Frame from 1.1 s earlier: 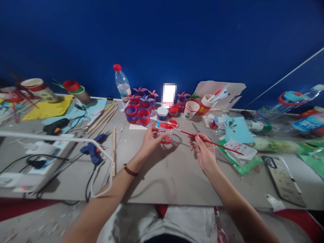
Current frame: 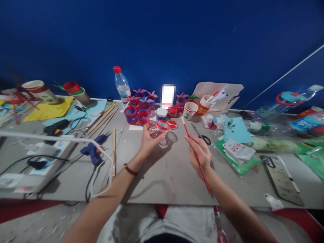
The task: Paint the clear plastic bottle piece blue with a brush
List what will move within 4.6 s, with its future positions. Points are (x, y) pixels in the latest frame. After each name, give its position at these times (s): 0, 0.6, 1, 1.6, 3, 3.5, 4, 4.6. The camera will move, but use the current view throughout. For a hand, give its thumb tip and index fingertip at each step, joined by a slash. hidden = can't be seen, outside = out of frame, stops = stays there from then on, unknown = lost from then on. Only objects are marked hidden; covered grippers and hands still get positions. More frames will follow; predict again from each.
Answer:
clear plastic bottle piece with red rims: (160, 132) (161, 130) (161, 131) (161, 131) (148, 125) (164, 128) (160, 130) (159, 125)
red paintbrush: (195, 155) (203, 147) (210, 135) hidden hidden hidden (200, 108) (227, 96)
left hand: (165, 134)/(153, 126) (164, 132)/(154, 125) (160, 127)/(157, 124) (160, 127)/(156, 123) (139, 121)/(149, 119) (165, 135)/(160, 125) (164, 136)/(157, 125) (161, 131)/(154, 122)
right hand: (189, 145)/(184, 139) (191, 139)/(189, 134) (201, 129)/(195, 120) (186, 110)/(183, 106) (179, 115)/(177, 116) (180, 115)/(177, 115) (197, 104)/(194, 100) (208, 95)/(205, 98)

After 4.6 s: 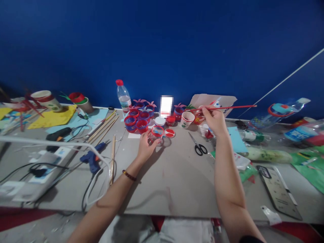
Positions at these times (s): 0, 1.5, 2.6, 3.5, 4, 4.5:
red paintbrush: (220, 109) (199, 119) (209, 135) (201, 169) (193, 130) (187, 136)
paper cup of dark red rinse water: (187, 119) (187, 120) (187, 136) (177, 147) (170, 153) (170, 152)
left hand: (159, 140)/(152, 131) (159, 144)/(149, 130) (171, 157)/(170, 141) unknown
right hand: (202, 107)/(200, 109) (189, 122)/(189, 122) (192, 138)/(192, 137) (180, 164)/(178, 163) (180, 131)/(185, 139) (174, 140)/(175, 146)

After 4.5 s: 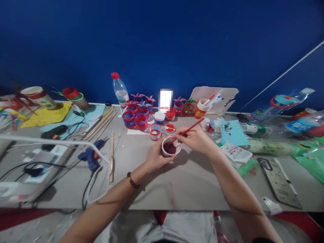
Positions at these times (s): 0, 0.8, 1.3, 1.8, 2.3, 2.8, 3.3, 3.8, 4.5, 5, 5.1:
red paintbrush: (188, 130) (185, 133) (182, 131) (185, 129) (181, 132) (185, 131) (182, 128) (184, 131) (185, 130) (182, 129) (186, 128)
right hand: (174, 134)/(176, 140) (174, 135)/(173, 141) (171, 135)/(174, 144) (170, 135)/(177, 146) (169, 137)/(171, 145) (171, 133)/(169, 138) (169, 135)/(174, 146) (169, 137)/(171, 147) (175, 133)/(176, 141) (173, 133)/(176, 143) (175, 130)/(179, 140)

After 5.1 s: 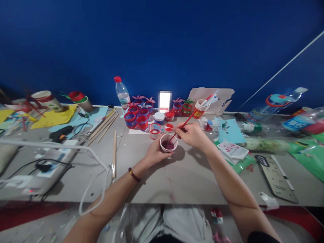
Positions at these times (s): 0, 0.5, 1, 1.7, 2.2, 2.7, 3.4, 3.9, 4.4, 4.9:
red paintbrush: (183, 126) (188, 121) (181, 126) (180, 128) (177, 130) (179, 129) (178, 128) (181, 126) (180, 129) (177, 129)
right hand: (173, 128)/(176, 137) (177, 125)/(179, 130) (170, 133)/(172, 141) (169, 133)/(170, 141) (170, 135)/(169, 141) (170, 133)/(169, 139) (170, 133)/(170, 140) (170, 134)/(170, 142) (170, 133)/(168, 138) (170, 134)/(169, 140)

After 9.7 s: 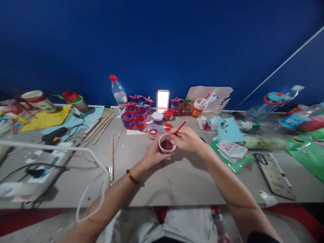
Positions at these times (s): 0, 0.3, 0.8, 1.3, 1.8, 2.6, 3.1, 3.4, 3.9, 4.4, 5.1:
red paintbrush: (179, 130) (179, 128) (178, 130) (177, 129) (177, 132) (178, 129) (194, 119) (200, 117) (204, 116) (206, 116) (207, 115)
right hand: (169, 135)/(166, 140) (168, 135)/(169, 145) (169, 134)/(166, 140) (168, 136)/(169, 145) (168, 138)/(166, 145) (169, 135)/(170, 143) (182, 122)/(186, 132) (186, 117)/(189, 127) (190, 117)/(193, 125) (192, 115)/(195, 124) (193, 115)/(196, 124)

